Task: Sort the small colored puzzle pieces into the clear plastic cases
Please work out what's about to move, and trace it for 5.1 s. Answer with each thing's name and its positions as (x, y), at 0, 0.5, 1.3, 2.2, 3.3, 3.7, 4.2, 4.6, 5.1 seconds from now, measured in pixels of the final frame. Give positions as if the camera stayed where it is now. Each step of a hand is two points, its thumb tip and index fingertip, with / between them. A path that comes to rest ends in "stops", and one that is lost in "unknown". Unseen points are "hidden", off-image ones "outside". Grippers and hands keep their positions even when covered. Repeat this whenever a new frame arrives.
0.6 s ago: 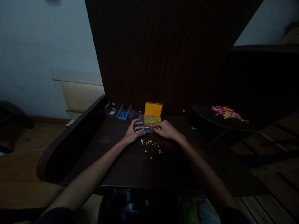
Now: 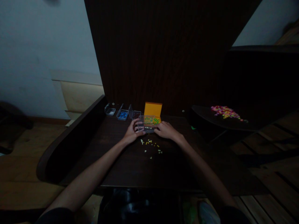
right hand: (155, 130)/(150, 127) (155, 133)/(151, 133) (151, 139)/(148, 141) (149, 129)/(146, 130) (147, 130)/(145, 131) (144, 130)/(140, 131) (145, 139)/(141, 138) (144, 139)/(140, 141) (143, 139)/(138, 141)

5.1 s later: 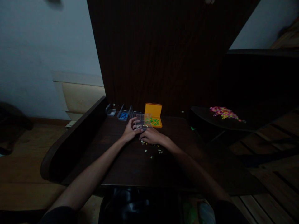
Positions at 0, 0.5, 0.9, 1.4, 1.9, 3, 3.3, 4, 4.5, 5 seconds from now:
left hand: (143, 131)/(137, 119) (142, 129)/(136, 118) (142, 129)/(136, 118) (142, 129)/(135, 118) (142, 130)/(136, 118) (143, 130)/(136, 118) (143, 130)/(136, 118) (143, 131)/(137, 119) (143, 131)/(138, 118) (148, 136)/(143, 122)
right hand: (143, 139)/(139, 141) (143, 139)/(142, 139) (144, 140)/(143, 140) (143, 141)/(142, 141) (143, 146)/(142, 143) (144, 140)/(143, 141) (145, 143)/(143, 142) (144, 143)/(143, 142) (146, 141)/(145, 139) (148, 132)/(149, 131)

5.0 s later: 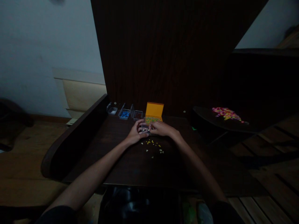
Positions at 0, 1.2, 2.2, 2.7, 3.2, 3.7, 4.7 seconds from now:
right hand: (149, 132)/(150, 131) (147, 139)/(144, 138) (152, 126)/(150, 126) (154, 126)/(151, 126) (154, 140)/(150, 140) (155, 141)/(152, 141) (155, 127)/(154, 127)

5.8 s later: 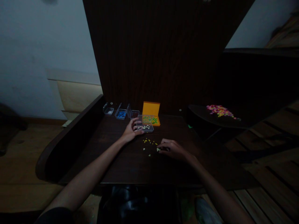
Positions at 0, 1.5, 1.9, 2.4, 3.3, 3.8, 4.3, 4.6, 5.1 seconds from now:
small white puzzle piece: hidden hidden (161, 146) (161, 146) (161, 146) (161, 146) (161, 145) (161, 145) (159, 140)
right hand: (159, 152)/(156, 149) (160, 152)/(158, 153) (164, 147)/(164, 149) (164, 153)/(161, 152) (164, 148)/(162, 147) (164, 147)/(163, 147) (163, 147)/(160, 145) (161, 146)/(159, 146) (160, 140)/(158, 141)

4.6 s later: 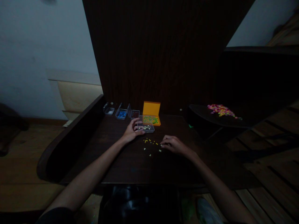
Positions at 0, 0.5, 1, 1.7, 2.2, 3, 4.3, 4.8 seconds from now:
right hand: (162, 146)/(159, 146) (161, 140)/(158, 141) (145, 127)/(142, 127) (146, 128)/(142, 126) (147, 128)/(141, 126) (150, 131)/(144, 129) (147, 128)/(144, 127) (147, 128)/(144, 126)

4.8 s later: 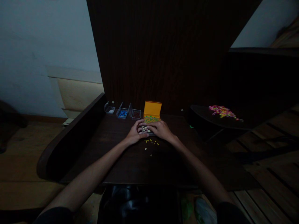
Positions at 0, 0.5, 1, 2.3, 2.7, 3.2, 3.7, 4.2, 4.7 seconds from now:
right hand: (148, 127)/(145, 126) (154, 139)/(152, 137) (153, 144)/(151, 145) (150, 127)/(149, 129) (152, 152)/(150, 146) (149, 155)/(147, 151) (150, 150)/(150, 151) (151, 150)/(152, 151) (153, 152)/(152, 151)

